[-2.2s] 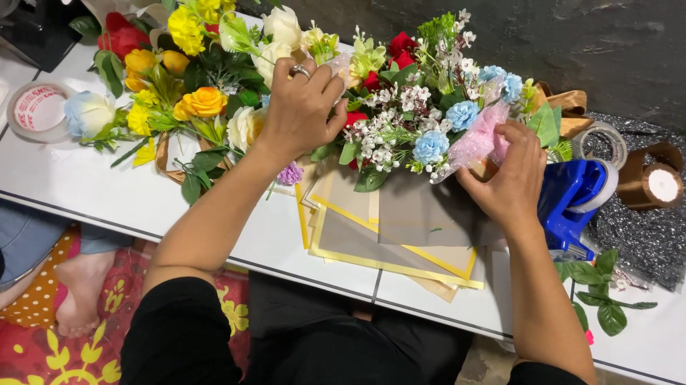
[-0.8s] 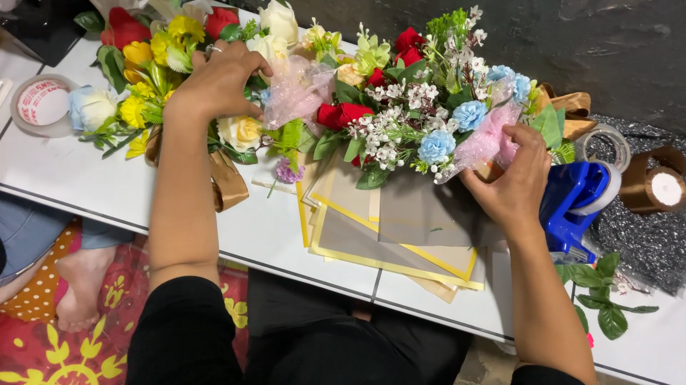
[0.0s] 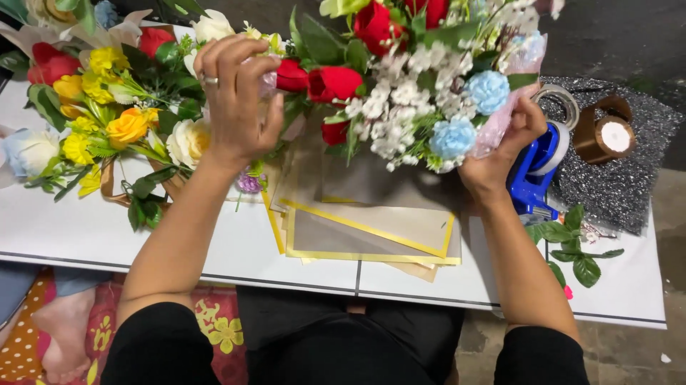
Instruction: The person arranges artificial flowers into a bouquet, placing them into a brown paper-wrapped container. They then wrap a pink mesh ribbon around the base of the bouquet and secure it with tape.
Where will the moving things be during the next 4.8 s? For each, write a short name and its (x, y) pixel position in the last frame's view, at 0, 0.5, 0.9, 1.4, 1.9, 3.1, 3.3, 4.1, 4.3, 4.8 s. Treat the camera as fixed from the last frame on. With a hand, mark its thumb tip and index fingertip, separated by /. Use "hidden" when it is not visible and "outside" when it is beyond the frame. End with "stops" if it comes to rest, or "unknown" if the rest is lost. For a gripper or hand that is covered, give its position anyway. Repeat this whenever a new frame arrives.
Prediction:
flower bouquet in brown paper-wrapped base: (429, 86) (435, 68) (443, 62) (435, 69) (437, 67) (402, 79) (381, 92) (359, 87) (359, 79) (354, 72)
translucent grey wrapping sheet: (402, 176) (404, 176) (390, 183) (372, 181) (369, 183) (382, 182) (394, 187) stops
left hand: (283, 95)/(276, 65) (352, 195)/(364, 172) (348, 185)/(344, 163) (381, 155)/(376, 137) (416, 145)/(411, 138) (382, 163)/(379, 125) (375, 158)/(359, 152) (376, 158)/(364, 131) (376, 153)/(367, 125) (377, 200)/(377, 189)
right hand: (461, 126)/(521, 101) (472, 122)/(539, 77) (485, 121)/(521, 78) (475, 118)/(512, 81) (472, 124)/(503, 84) (455, 136)/(514, 89) (414, 153)/(491, 94) (415, 171)/(450, 119) (430, 164)/(475, 110) (462, 149)/(440, 117)

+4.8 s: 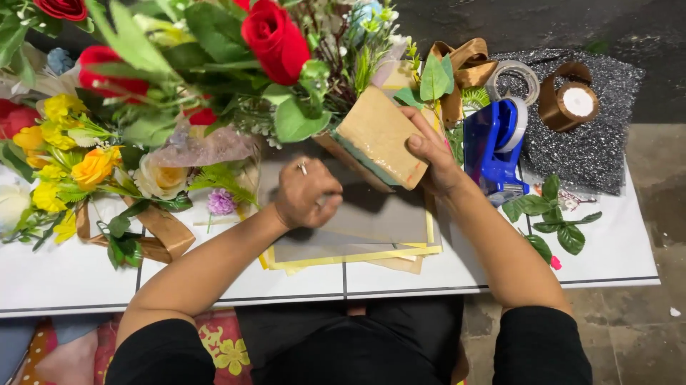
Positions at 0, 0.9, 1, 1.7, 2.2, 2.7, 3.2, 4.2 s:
flower bouquet in brown paper-wrapped base: (295, 80) (295, 87) (295, 86) (297, 90) (312, 73) (233, 100) (253, 87) (266, 85)
left hand: (341, 200)/(340, 189) (349, 173)/(367, 164) (346, 169)/(364, 157) (350, 174)/(368, 165) (349, 174)/(352, 147) (299, 130)/(331, 120) (309, 138)/(329, 122) (322, 152)/(327, 131)
right hand: (412, 136)/(389, 109) (377, 151)/(404, 104) (368, 165)/(389, 110) (380, 157)/(399, 98) (382, 147)/(419, 103) (347, 165)/(351, 143) (379, 136)/(384, 128) (365, 158)/(381, 132)

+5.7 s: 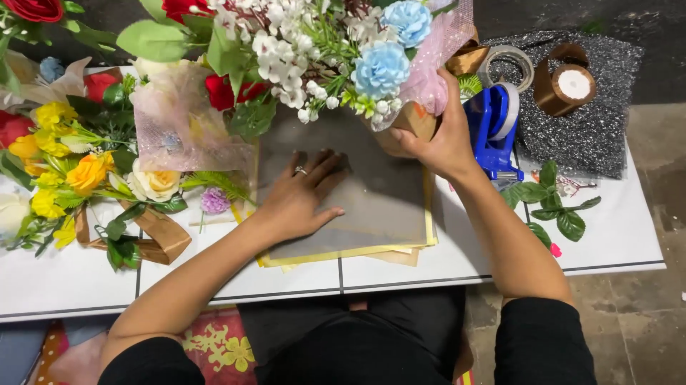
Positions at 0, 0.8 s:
flower bouquet in brown paper-wrapped base: (338, 59) (249, 67)
translucent grey wrapping sheet: (345, 180) (355, 191)
left hand: (340, 212)/(344, 171) (361, 247)/(368, 190)
right hand: (395, 135)/(431, 69) (351, 117)/(357, 43)

